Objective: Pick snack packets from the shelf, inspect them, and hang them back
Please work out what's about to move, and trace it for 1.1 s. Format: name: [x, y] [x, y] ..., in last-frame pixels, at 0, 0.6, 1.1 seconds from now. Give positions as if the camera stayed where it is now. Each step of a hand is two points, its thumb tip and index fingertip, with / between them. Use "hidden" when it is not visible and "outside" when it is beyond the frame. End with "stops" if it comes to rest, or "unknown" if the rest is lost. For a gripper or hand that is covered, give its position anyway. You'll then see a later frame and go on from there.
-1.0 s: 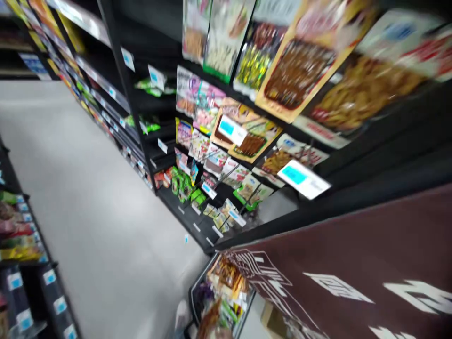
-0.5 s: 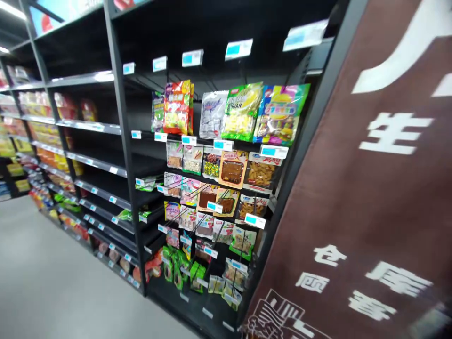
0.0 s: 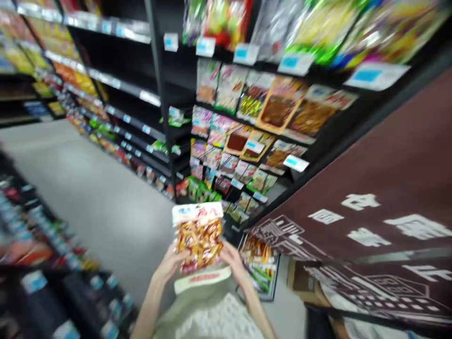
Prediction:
chicken wing snack packet with white header: [200, 246] [183, 257] [184, 256]
right hand: [219, 255]/[216, 251] [204, 251]/[202, 250] [199, 262]/[202, 251]

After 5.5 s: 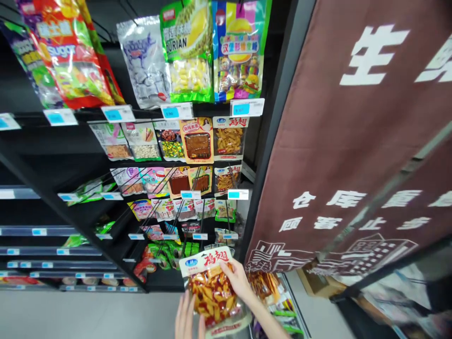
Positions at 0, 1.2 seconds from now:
chicken wing snack packet with white header: [215, 295] [227, 215]
left hand: [195, 314]/[193, 292] [238, 212]/[240, 200]
right hand: [221, 262]/[216, 258] [244, 210]/[241, 212]

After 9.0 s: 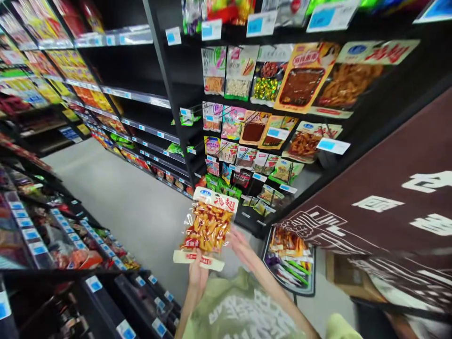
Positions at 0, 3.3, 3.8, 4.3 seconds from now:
chicken wing snack packet with white header: [208, 229] [237, 237] [222, 232] [224, 229]
left hand: [201, 248]/[205, 241] [216, 262]/[221, 258] [197, 249]/[201, 237] [198, 244]/[187, 234]
right hand: [228, 233]/[225, 228] [244, 228]/[235, 229] [242, 231]/[235, 229] [241, 229]/[237, 224]

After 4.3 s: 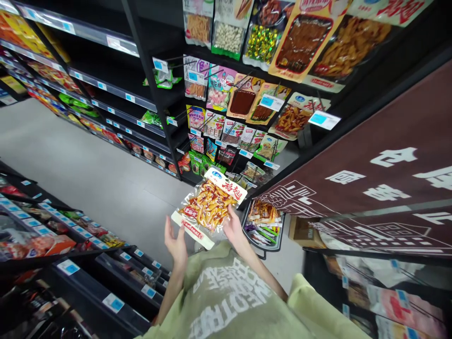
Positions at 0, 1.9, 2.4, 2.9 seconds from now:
chicken wing snack packet with white header: [210, 207] hidden hidden [283, 184]

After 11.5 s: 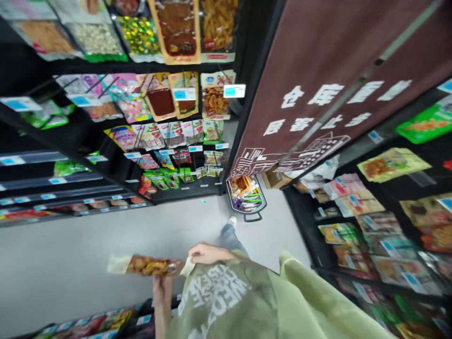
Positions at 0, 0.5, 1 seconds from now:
chicken wing snack packet with white header: [152, 266] [181, 253] [196, 246]
right hand: [193, 260]/[195, 264] [192, 259]/[192, 256] [204, 263]/[211, 256]

